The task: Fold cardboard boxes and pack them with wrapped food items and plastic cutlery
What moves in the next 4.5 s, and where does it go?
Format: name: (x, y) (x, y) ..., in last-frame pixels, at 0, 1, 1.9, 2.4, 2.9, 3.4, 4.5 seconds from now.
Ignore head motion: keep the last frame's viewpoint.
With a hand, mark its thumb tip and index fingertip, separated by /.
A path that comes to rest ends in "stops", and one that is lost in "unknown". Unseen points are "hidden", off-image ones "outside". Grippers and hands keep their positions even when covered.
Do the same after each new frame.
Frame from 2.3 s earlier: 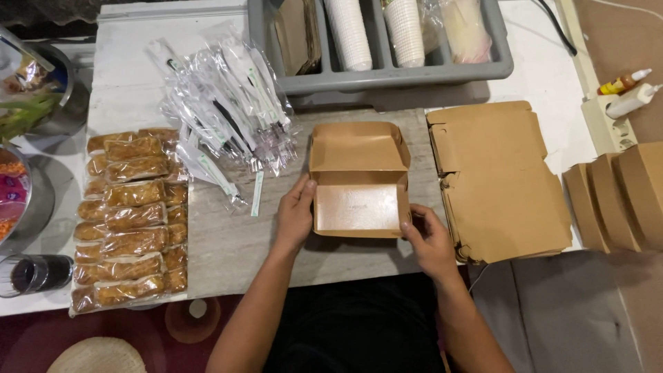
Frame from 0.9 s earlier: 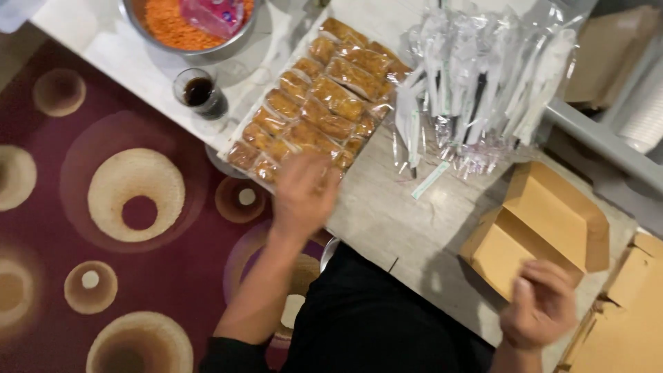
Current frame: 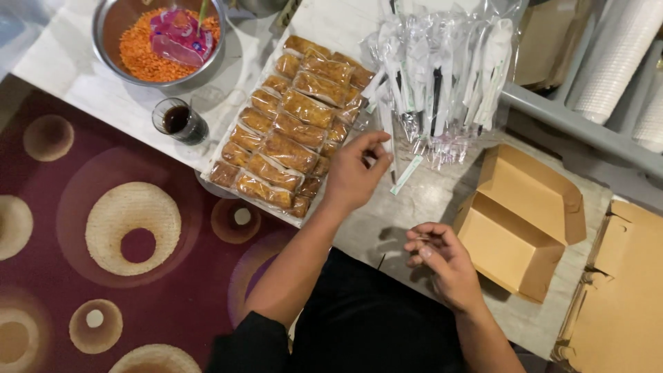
plastic-wrapped golden pastry: (264, 190) (273, 183) (289, 192) (486, 237) (531, 263) (539, 267) (522, 268)
wrapped cutlery and napkin packet: (386, 126) (386, 126) (386, 126) (386, 126) (386, 126) (386, 126) (388, 147)
left hand: (385, 158)/(386, 136) (247, 178)/(238, 165) (273, 203)/(262, 184) (471, 224)/(471, 202) (542, 252)/(547, 245) (534, 260)/(551, 248) (382, 172)/(367, 147)
right hand: (421, 249)/(417, 230) (338, 235)/(329, 209) (330, 227)/(327, 189) (507, 287)/(518, 259) (519, 299)/(555, 285) (516, 295)/(551, 283) (490, 305)/(511, 296)

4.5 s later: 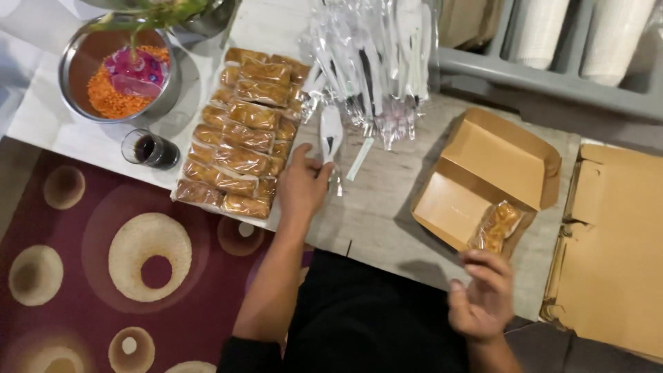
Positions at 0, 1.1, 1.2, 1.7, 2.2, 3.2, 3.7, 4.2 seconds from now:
wrapped cutlery and napkin packet: (330, 140) (519, 205) (525, 209) (526, 216) (527, 217) (536, 207) (503, 218) (485, 220)
left hand: (328, 167)/(309, 145) (451, 258)/(458, 219) (462, 256)/(467, 219) (468, 262)/(478, 225) (468, 245)/(472, 232) (473, 208)/(487, 193) (447, 213)/(466, 199) (431, 214)/(446, 199)
right hand: (457, 281)/(471, 267) (505, 211)/(514, 183) (510, 214)/(518, 187) (503, 226)/(522, 189) (483, 233)/(494, 196) (549, 221)/(562, 188) (537, 231)/(559, 215) (526, 219)/(548, 206)

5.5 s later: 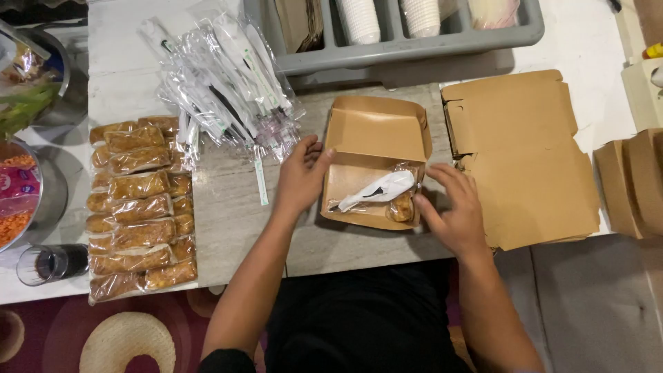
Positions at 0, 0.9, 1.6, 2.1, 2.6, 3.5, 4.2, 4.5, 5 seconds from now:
brown cardboard clamshell box: (375, 162) (386, 195) (383, 175) (384, 174) (381, 174) (371, 189) (371, 188) (395, 201) outside
left hand: (333, 156)/(318, 141) (313, 224)/(347, 199) (388, 231)/(354, 193) (384, 230)/(355, 191) (382, 229)/(354, 192) (325, 236)/(311, 179) (330, 207)/(319, 184) (340, 209)/(337, 184) (397, 207)/(399, 192)
right hand: (411, 201)/(423, 172) (423, 202)/(459, 158) (392, 216)/(403, 203) (377, 229)/(386, 223) (372, 229)/(381, 222) (430, 216)/(452, 201) (413, 226)/(421, 211) (437, 242)/(450, 243) outside

